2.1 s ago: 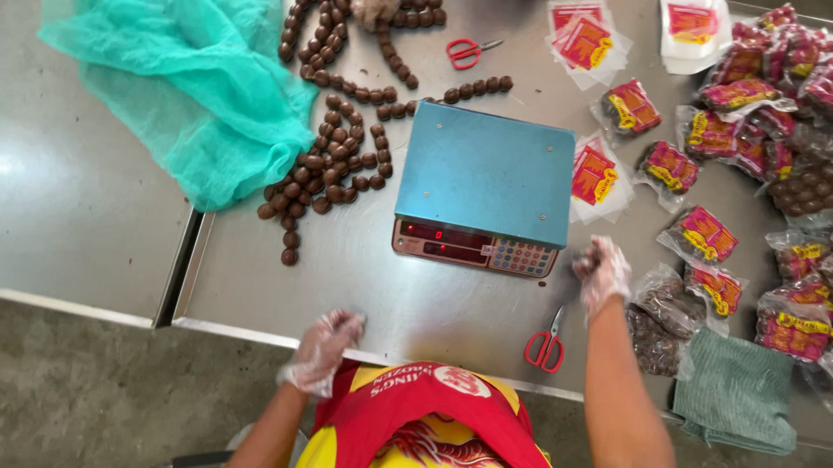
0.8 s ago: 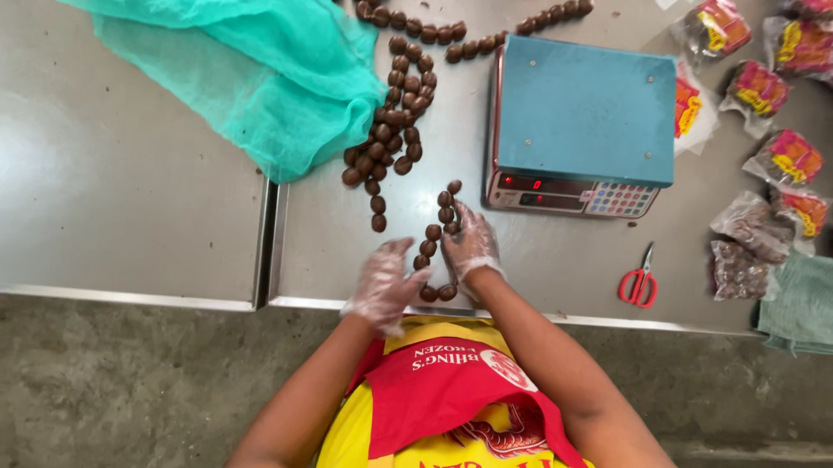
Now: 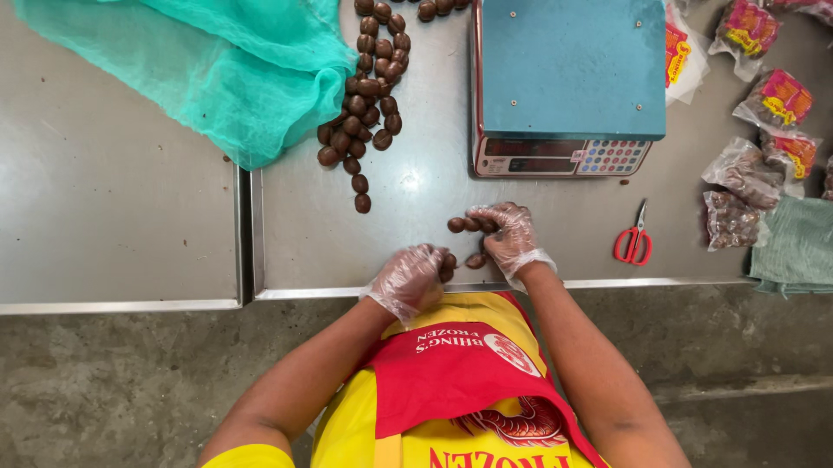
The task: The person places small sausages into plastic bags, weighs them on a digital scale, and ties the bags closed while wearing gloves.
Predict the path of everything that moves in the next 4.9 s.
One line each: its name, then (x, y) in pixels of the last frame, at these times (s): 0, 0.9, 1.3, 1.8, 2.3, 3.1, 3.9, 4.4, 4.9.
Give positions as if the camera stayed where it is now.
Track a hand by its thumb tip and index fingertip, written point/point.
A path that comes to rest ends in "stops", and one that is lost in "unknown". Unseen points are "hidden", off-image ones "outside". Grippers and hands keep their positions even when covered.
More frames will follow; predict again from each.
short string of small brown sausages: (463, 242) (435, 235) (432, 237) (477, 241) (462, 250) stops
clear plastic bag with pink and yellow label: (679, 56) (679, 56) (679, 56) (679, 56) (666, 55) (665, 162) (503, 185) (528, 210) (541, 157)
left hand: (441, 282)/(445, 270) (439, 275)/(423, 232) (420, 278)/(433, 239) (458, 244)/(450, 215) (516, 254)/(504, 247) (625, 193)/(596, 161) (490, 188)/(452, 154) (489, 195)/(510, 170) (481, 182)/(502, 172)
right hand: (487, 244)/(470, 219) (446, 269)/(452, 250) (447, 269)/(452, 249) (669, 171)/(696, 161) (652, 88)/(661, 87) (687, 164)/(660, 157) (488, 215)/(489, 221) (490, 224)/(487, 222) (552, 182)/(556, 194)

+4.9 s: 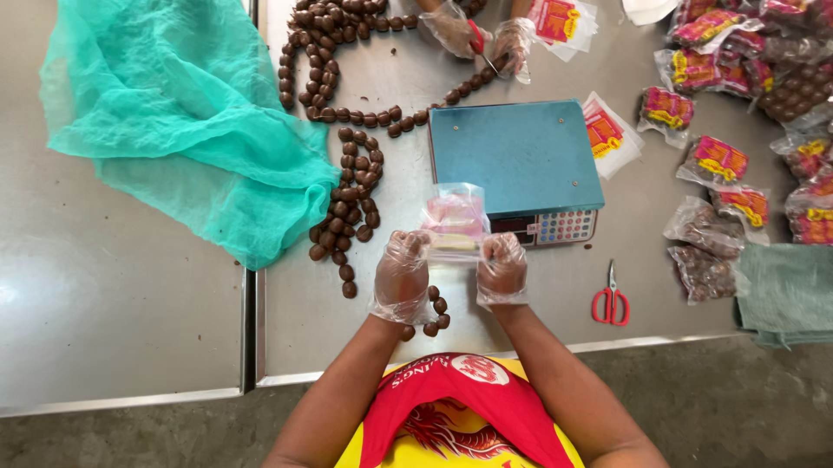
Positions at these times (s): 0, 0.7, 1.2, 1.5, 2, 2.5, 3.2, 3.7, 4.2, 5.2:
short string of small brown sausages: (432, 315) (432, 315) (432, 315) (432, 315) (409, 313) (410, 309) (404, 308) (402, 308) (407, 306) (406, 302)
clear plastic bag with pink and yellow label: (454, 224) (415, 335) (398, 276) (396, 282) (401, 278) (407, 274) (396, 279) (398, 282) (401, 281) (403, 287)
left hand: (416, 249)/(429, 239) (395, 336)/(397, 338) (394, 310)/(379, 302) (390, 301)/(377, 287) (386, 290)/(385, 286) (386, 307)/(398, 287) (399, 301)/(395, 284) (392, 300)/(382, 293) (400, 290)/(386, 290) (408, 325)/(400, 296)
right hand: (485, 243)/(488, 252) (432, 349)/(442, 342) (418, 287)/(410, 284) (421, 311)/(408, 302) (422, 312)/(416, 298) (422, 289)/(432, 284) (405, 285)/(408, 295) (417, 312)/(422, 301) (417, 328)/(417, 296) (420, 322)/(415, 294)

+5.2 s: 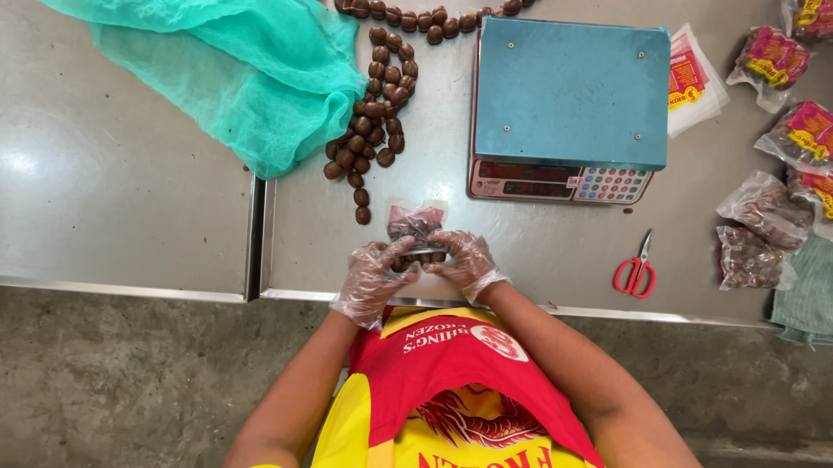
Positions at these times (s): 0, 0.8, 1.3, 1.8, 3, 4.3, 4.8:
short string of small brown sausages: (418, 247) (410, 250) (413, 264) (413, 259) (401, 261) (407, 252) (408, 248)
clear plastic bag with pink and yellow label: (416, 230) (414, 226) (410, 236) (408, 238) (395, 241) (403, 235) (403, 234)
left hand: (417, 273)/(412, 241) (397, 249)/(399, 253) (403, 255)/(404, 258) (418, 260)/(399, 240) (399, 257)/(389, 238) (420, 282)/(407, 239) (420, 280)/(417, 244)
right hand: (429, 268)/(428, 240) (427, 250)/(424, 237) (421, 252)/(421, 248) (421, 258)/(424, 239) (409, 245)/(407, 230) (428, 244)/(426, 233) (431, 224)/(427, 232)

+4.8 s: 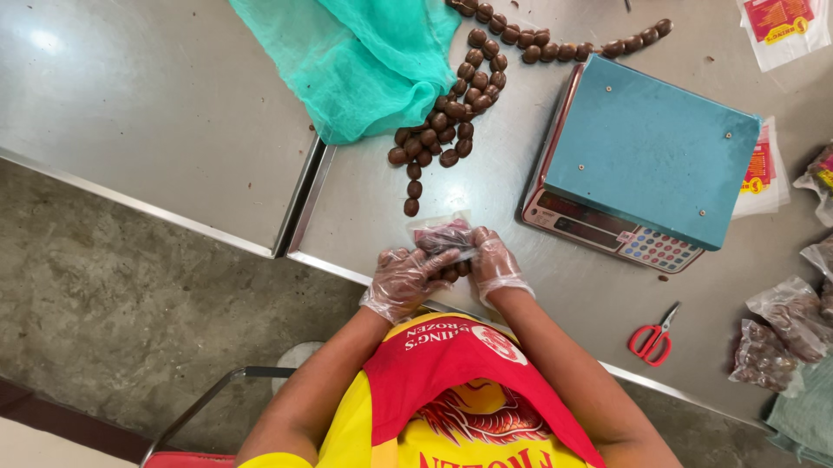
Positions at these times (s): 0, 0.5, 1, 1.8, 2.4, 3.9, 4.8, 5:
short string of small brown sausages: (448, 255) (446, 251) (437, 244) (444, 236) (443, 230) (443, 231) (459, 245) (454, 245)
clear plastic bag with pink and yellow label: (442, 239) (442, 242) (433, 239) (444, 236) (443, 231) (443, 232) (458, 248) (454, 247)
left hand: (446, 289)/(456, 253) (430, 274)/(455, 256) (418, 272)/(439, 245) (427, 261)/(426, 253) (451, 267)/(451, 248) (445, 262)/(446, 248) (448, 280)/(449, 274) (446, 277)/(445, 271)
right hand: (472, 238)/(466, 244) (467, 250)/(466, 257) (462, 259)/(461, 255) (463, 262)/(464, 256) (453, 263)/(455, 259) (449, 273)/(453, 261) (454, 284)/(462, 261) (459, 278)/(463, 257)

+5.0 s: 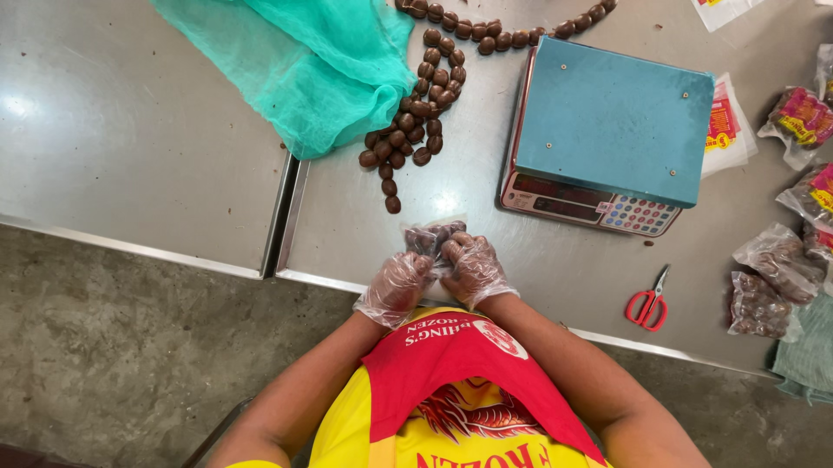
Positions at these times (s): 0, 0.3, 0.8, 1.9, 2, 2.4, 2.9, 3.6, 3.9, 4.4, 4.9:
red-handled scissors: (649, 302) (649, 302) (649, 302) (649, 302) (649, 302) (649, 302) (649, 302) (649, 302) (649, 302) (659, 305) (601, 306)
short string of small brown sausages: (433, 243) (437, 244) (437, 244) (441, 238) (442, 239) (439, 239) (438, 236) (439, 238) (452, 236) (447, 242) (447, 242)
clear plastic bag with pink and yellow label: (433, 244) (437, 245) (437, 245) (442, 243) (443, 244) (440, 244) (439, 242) (440, 243) (451, 247) stops
left hand: (429, 276)/(428, 270) (418, 271)/(416, 268) (430, 272)/(426, 280) (429, 286)/(427, 283) (431, 286)/(429, 282) (431, 284)/(426, 277) (431, 272)/(433, 255) (437, 268)/(432, 250) (439, 270)/(439, 253) (425, 202)/(430, 201) (492, 52)/(497, 30)
right hand: (444, 275)/(443, 253) (448, 274)/(452, 256) (441, 256)/(447, 246) (441, 261)/(448, 249) (439, 260)/(447, 245) (437, 263)/(449, 251) (452, 258)/(454, 251) (464, 264)/(462, 263) (470, 279)/(465, 269) (644, 315)/(666, 317) (602, 331)/(628, 314)

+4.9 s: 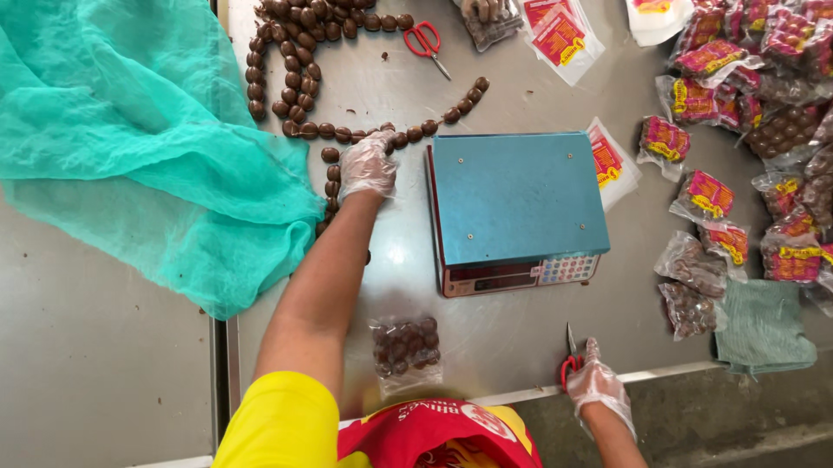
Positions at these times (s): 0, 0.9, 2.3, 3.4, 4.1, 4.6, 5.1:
red-handled scissors: (571, 360) (390, 192) (387, 180) (504, 355) (546, 348) stops
short string of small brown sausages: (405, 346) (405, 346) (405, 346) (405, 346) (420, 340) stops
clear plastic bag with pink and yellow label: (406, 354) (406, 354) (406, 354) (406, 354) (422, 346) (424, 345) (423, 339)
single small brown sausage: (386, 151) (386, 151) (368, 160) (363, 379) (424, 382) (427, 375) hidden
left hand: (394, 157)/(391, 136) (375, 164)/(370, 160) (367, 169)/(367, 161) (375, 395)/(371, 377) (427, 388)/(427, 379) (428, 372)/(422, 364) (426, 361)/(411, 348)
right hand: (579, 370)/(596, 343) (388, 187)/(382, 195) (379, 178)/(383, 188) (510, 363)/(505, 341) (438, 374)/(429, 345) (432, 368)/(431, 359) (431, 362)/(434, 356)

